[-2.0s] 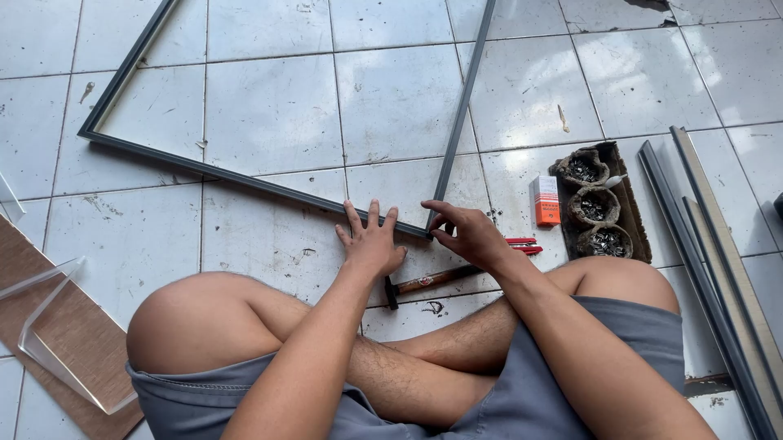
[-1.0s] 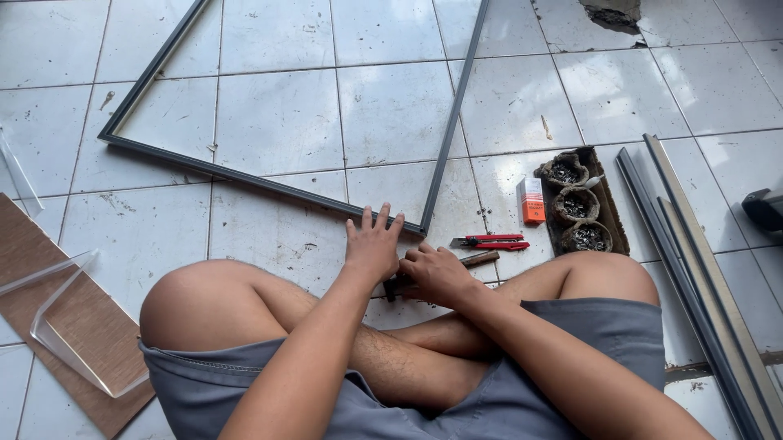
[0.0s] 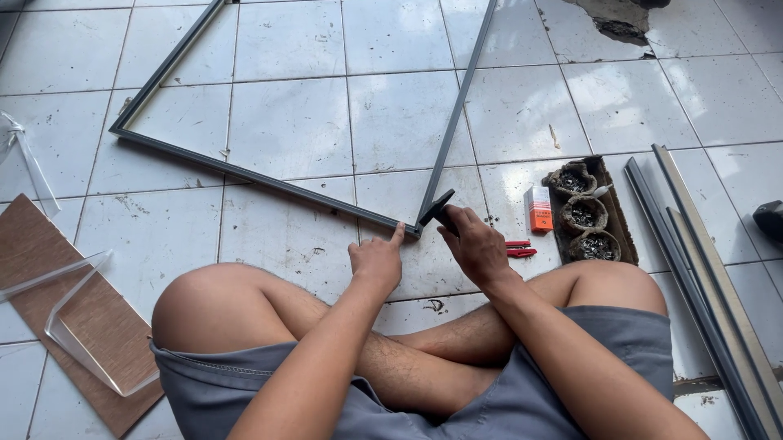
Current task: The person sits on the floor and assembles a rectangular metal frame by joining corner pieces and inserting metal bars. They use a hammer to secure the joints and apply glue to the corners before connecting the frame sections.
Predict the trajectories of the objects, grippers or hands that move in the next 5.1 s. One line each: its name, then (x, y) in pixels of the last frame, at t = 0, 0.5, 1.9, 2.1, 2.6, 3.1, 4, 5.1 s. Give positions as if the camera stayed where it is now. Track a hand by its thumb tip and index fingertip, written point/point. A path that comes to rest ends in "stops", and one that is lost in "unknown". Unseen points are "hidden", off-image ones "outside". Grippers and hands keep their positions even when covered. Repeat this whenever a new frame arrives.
wooden-handled hammer: (462, 230) (462, 242) (460, 237) (463, 247) (463, 251) (454, 263) (441, 289) (441, 289)
left hand: (391, 259)/(402, 228) (389, 260)/(399, 229) (389, 260)/(400, 230) (389, 260)/(399, 229) (389, 261)/(399, 229) (395, 256)/(391, 226) (362, 263)/(354, 225) (393, 267)/(413, 232)
right hand: (443, 229)/(445, 212) (436, 233)/(419, 215) (436, 229)/(428, 207) (436, 237)/(426, 219) (435, 242)/(424, 223) (431, 272)/(415, 258) (541, 242)/(539, 237) (509, 222)/(504, 214)

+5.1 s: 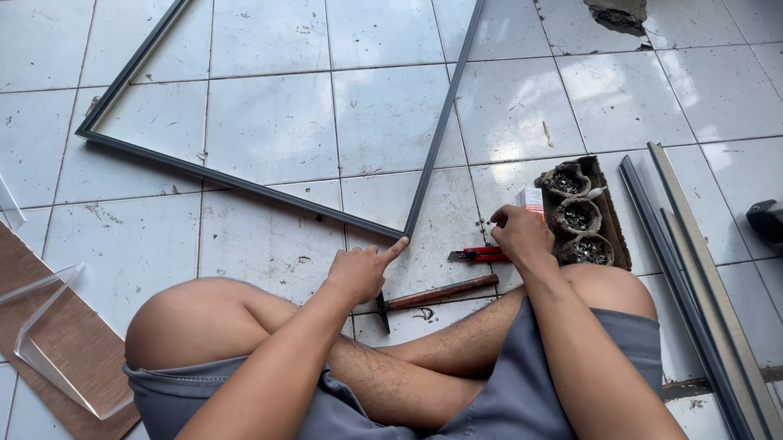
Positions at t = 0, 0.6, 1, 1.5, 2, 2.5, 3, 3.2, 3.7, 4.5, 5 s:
wooden-handled hammer: (433, 296) (433, 296) (433, 296) (433, 296) (433, 296) (433, 296) (433, 291) (446, 271) (458, 243) (452, 244) (454, 250)
left hand: (380, 278)/(401, 240) (378, 268)/(381, 230) (383, 272)/(400, 236) (383, 270)/(390, 228) (385, 273)/(388, 229) (385, 272)/(387, 228) (379, 274)/(384, 233) (377, 275)/(380, 233) (376, 277)/(388, 239) stops
right hand: (501, 229)/(495, 220) (487, 233)/(483, 228) (431, 221)/(429, 214) (419, 231)/(408, 226) (414, 234)/(405, 212) (414, 235)/(407, 213) (405, 311)/(402, 292) (415, 278)/(417, 262) (420, 238)/(417, 228) (420, 235)/(424, 230) (415, 242)/(411, 230)

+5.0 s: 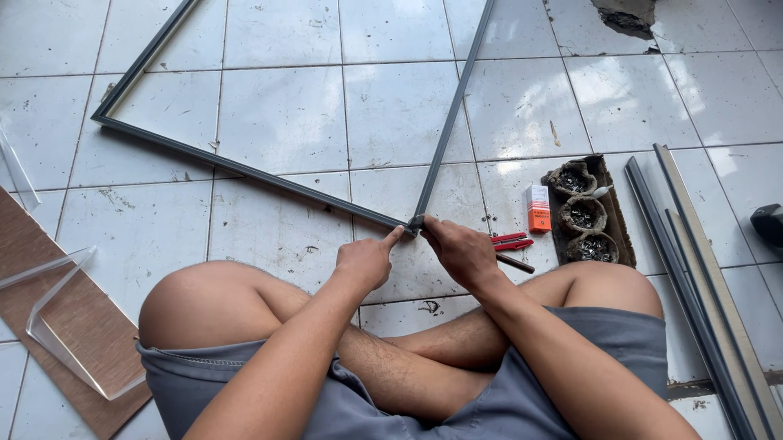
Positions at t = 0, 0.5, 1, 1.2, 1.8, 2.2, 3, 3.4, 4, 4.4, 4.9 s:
rectangular metal frame: (252, 172) (252, 172) (252, 172) (252, 172) (252, 172) (252, 172) (252, 172) (252, 172) (260, 175) (256, 178) (215, 186)
wooden-handled hammer: (462, 242) (465, 247) (460, 238) (467, 245) (464, 246) (462, 241) (468, 249) (461, 279) stops
left hand: (387, 263)/(396, 231) (387, 262)/(396, 229) (387, 262)/(396, 231) (387, 261)/(396, 230) (388, 261)/(396, 230) (387, 262)/(398, 231) (389, 261)/(400, 229) (392, 253)/(402, 218) (406, 250)/(405, 217) (408, 178)/(402, 163) (402, 118)/(393, 113)
right hand: (425, 232)/(421, 220) (427, 233)/(423, 225) (430, 225)/(431, 218) (428, 232)/(424, 224) (428, 232)/(425, 223) (429, 228)/(434, 222) (434, 254)/(436, 252) (428, 253)/(429, 256) (417, 197)/(445, 183) (419, 183)/(446, 158) (443, 111)/(407, 128)

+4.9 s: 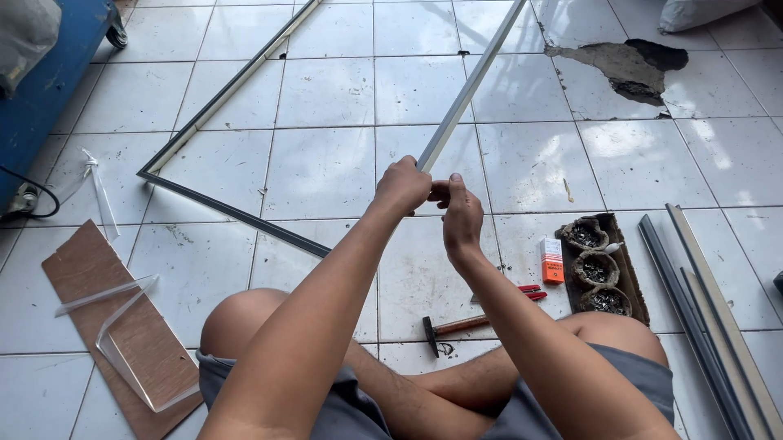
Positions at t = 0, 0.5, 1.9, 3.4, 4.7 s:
rectangular metal frame: (263, 225) (346, 148) outside hidden hidden
left hand: (422, 177)/(415, 172) (294, 195)/(295, 201) unknown
right hand: (456, 175)/(426, 186) (373, 156)/(343, 129) outside unknown

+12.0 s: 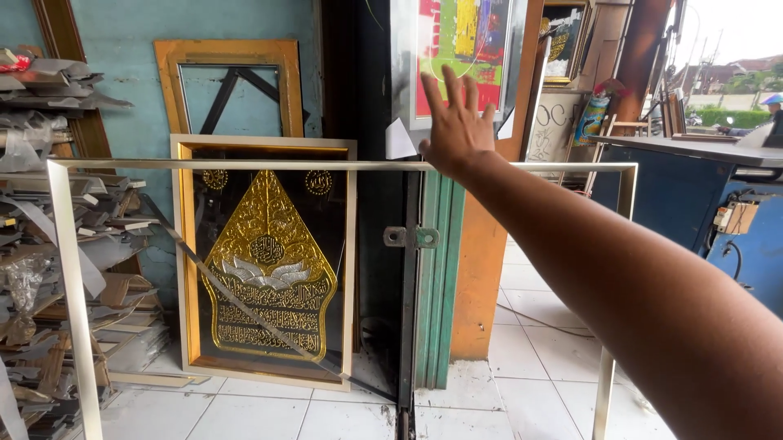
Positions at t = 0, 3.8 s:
right hand: (425, 148)/(427, 86) (416, 171)/(421, 165)

